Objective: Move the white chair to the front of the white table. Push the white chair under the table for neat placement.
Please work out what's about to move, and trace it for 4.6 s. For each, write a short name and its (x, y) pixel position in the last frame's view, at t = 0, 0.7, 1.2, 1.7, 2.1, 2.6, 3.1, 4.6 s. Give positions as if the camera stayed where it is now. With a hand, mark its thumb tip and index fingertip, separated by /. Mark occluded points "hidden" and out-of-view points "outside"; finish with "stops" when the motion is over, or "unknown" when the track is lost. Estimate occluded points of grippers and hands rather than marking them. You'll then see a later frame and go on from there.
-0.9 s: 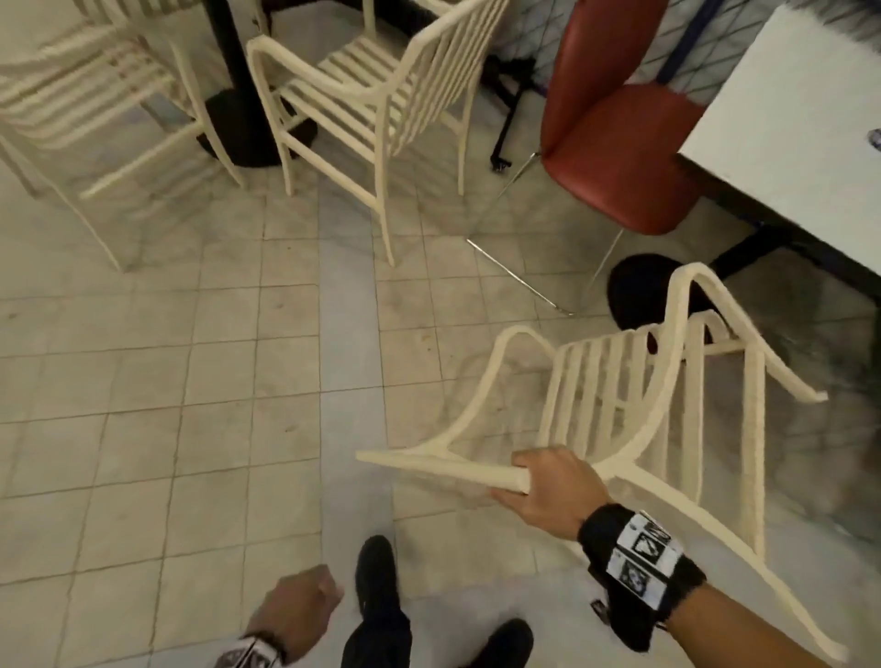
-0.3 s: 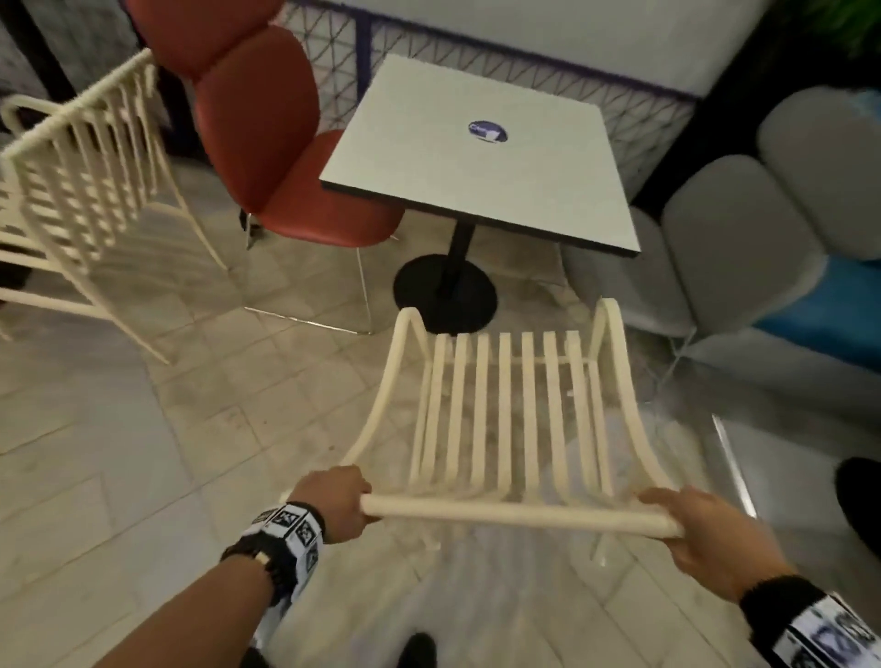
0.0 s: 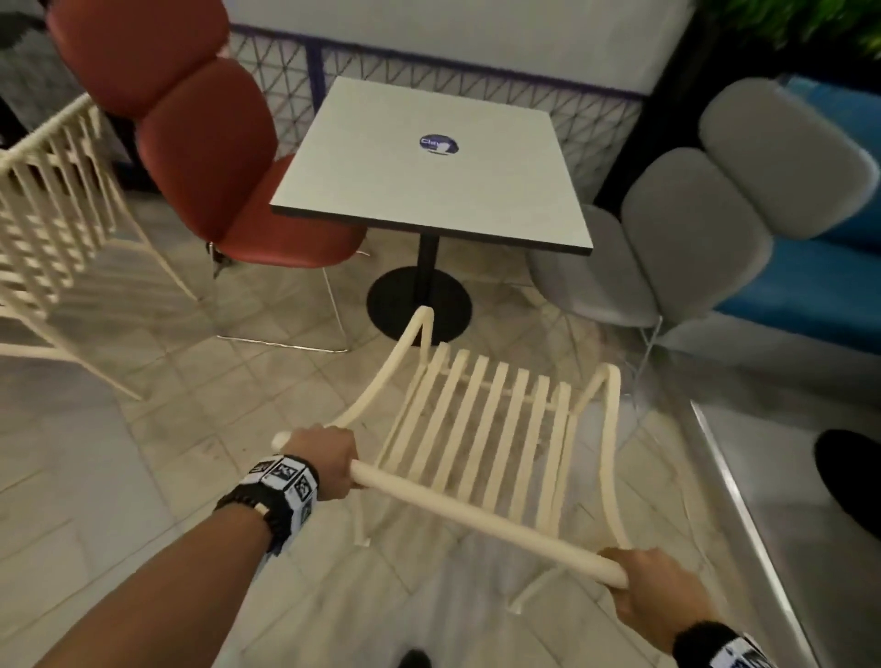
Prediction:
white slatted armchair: (475, 452) (444, 464) (431, 385) (420, 333) (416, 338) (409, 282) (409, 270) (426, 281)
left hand: (363, 480)/(347, 458) (344, 565)/(338, 539) (329, 430)/(319, 424) (346, 365)/(320, 371) (302, 373)/(287, 374) (312, 295)/(299, 301) (387, 298)/(361, 310) (401, 316)/(368, 326)
right hand: (608, 590)/(591, 574) (599, 626)/(585, 588) (547, 451)/(539, 447) (524, 380)/(536, 382) (551, 400)/(559, 404) (526, 314)/(536, 331) (482, 324)/(472, 322) (507, 339)/(506, 339)

